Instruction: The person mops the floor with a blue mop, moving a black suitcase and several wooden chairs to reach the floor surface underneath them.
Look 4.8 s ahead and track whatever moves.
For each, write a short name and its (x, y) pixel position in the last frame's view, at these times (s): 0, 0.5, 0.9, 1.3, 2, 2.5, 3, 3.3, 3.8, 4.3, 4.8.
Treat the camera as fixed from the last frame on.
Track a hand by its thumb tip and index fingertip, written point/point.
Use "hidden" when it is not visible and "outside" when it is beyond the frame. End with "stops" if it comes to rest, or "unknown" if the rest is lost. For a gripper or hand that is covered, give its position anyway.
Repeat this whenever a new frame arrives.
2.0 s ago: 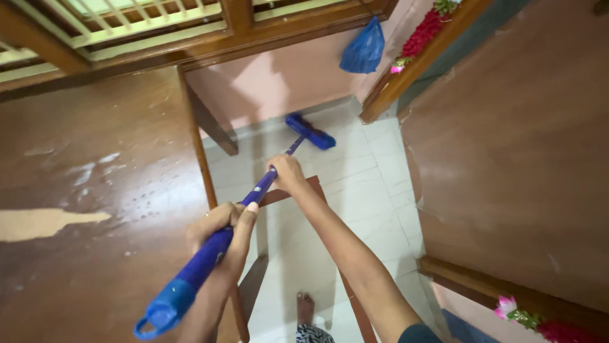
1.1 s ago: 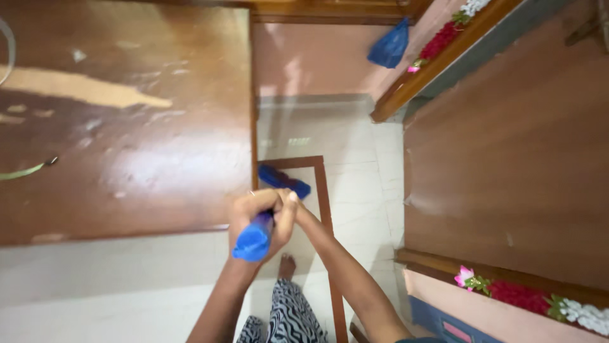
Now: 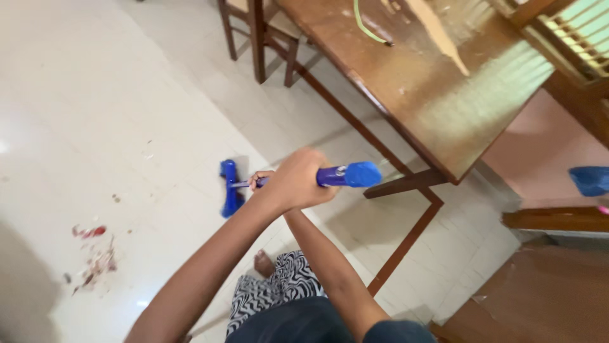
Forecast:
blue long-handled mop: (325, 177) (355, 163) (350, 174) (278, 131) (280, 110) (261, 129) (244, 130) (309, 118) (320, 113) (233, 132) (234, 157)
left hand: (335, 182)/(320, 183) (366, 171)/(348, 177) (356, 175)/(348, 179) (299, 106)/(286, 112) (275, 78)/(248, 74) (265, 111)/(239, 111) (292, 70)/(253, 80) (303, 88)/(280, 97) (314, 95)/(304, 105) (201, 149)/(199, 151) (188, 176)/(188, 179)
right hand: (256, 184)/(254, 187) (358, 161)/(359, 158) (355, 166)/(355, 160) (268, 155)/(270, 150) (311, 136)/(307, 133) (272, 144)/(275, 142) (250, 131)/(252, 126) (325, 133)/(327, 125) (343, 112)/(345, 105) (248, 135)/(246, 119) (254, 147)/(252, 144)

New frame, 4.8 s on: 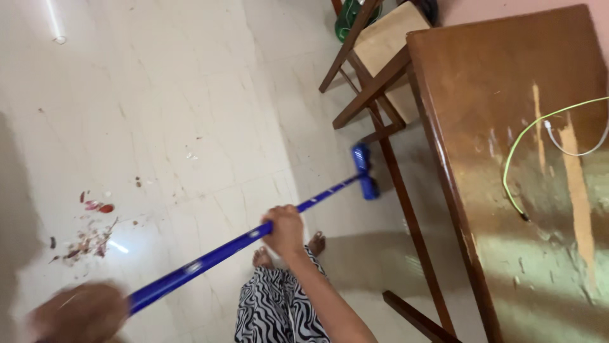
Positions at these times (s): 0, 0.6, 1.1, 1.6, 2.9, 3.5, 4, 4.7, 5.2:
blue long-handled mop: (238, 244) (264, 241) (182, 240) (296, 235) (337, 203) (296, 212) (270, 188) (366, 190) (421, 125)
left hand: (171, 267)/(170, 266) (248, 245)/(252, 244) (166, 266)/(159, 292) (274, 235)/(270, 245) (330, 204)/(326, 213) (283, 212)/(288, 226) (367, 208)/(317, 230) (451, 191)/(423, 208) (479, 116)/(468, 110)
right hand: (267, 228)/(266, 224) (290, 219)/(300, 224) (190, 220)/(192, 215) (341, 212)/(338, 224) (351, 176)/(358, 177) (303, 204)/(309, 201) (299, 194)/(302, 189) (352, 191)/(356, 191) (332, 135)/(331, 129)

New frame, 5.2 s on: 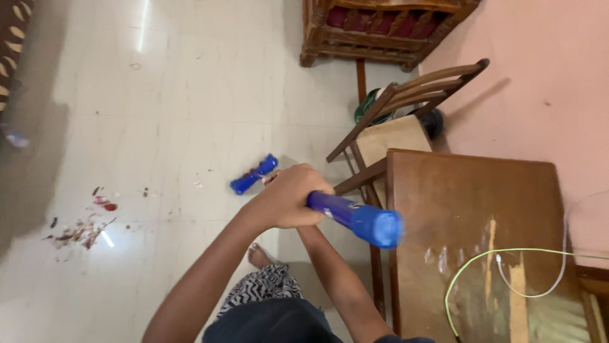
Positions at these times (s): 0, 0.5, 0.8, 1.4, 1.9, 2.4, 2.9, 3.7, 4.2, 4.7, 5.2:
blue long-handled mop: (322, 203) (310, 170) (299, 137) (283, 124) (221, 186) (194, 280) (234, 175) (186, 256) (159, 268) outside outside
left hand: (319, 214)/(312, 207) (339, 157)/(328, 156) (334, 103)/(317, 101) (284, 80)/(283, 93) (207, 167)/(221, 180) (172, 244)/(189, 256) (225, 156)/(228, 167) (162, 210)/(178, 223) (131, 282)/(138, 297) outside outside
right hand: (269, 189)/(272, 183) (290, 177)/(291, 174) (285, 126)/(284, 123) (293, 149)/(292, 142) (216, 200)/(225, 192) (212, 284)/(205, 284) (235, 182)/(236, 181) (211, 266)/(214, 261) (178, 265)/(176, 260) outside outside

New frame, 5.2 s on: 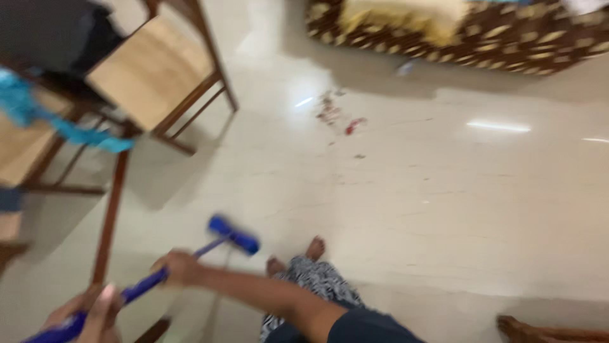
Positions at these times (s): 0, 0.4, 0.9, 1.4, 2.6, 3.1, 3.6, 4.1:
blue long-handled mop: (147, 283) (205, 211) (318, 194) (306, 208) (231, 170) (194, 173) (318, 191) (311, 165)
left hand: (110, 287)/(117, 303) (186, 195)/(168, 212) (319, 181)/(312, 185) (278, 198)/(275, 202) (185, 139)/(184, 147) (191, 137)/(183, 138) (316, 164)/(308, 177) (285, 124)/(278, 137)
right hand: (156, 287)/(157, 281) (223, 217)/(223, 217) (317, 198)/(318, 201) (312, 203)/(314, 207) (251, 189)/(251, 181) (194, 194)/(201, 190) (319, 207)/(322, 203) (311, 188)/(314, 183)

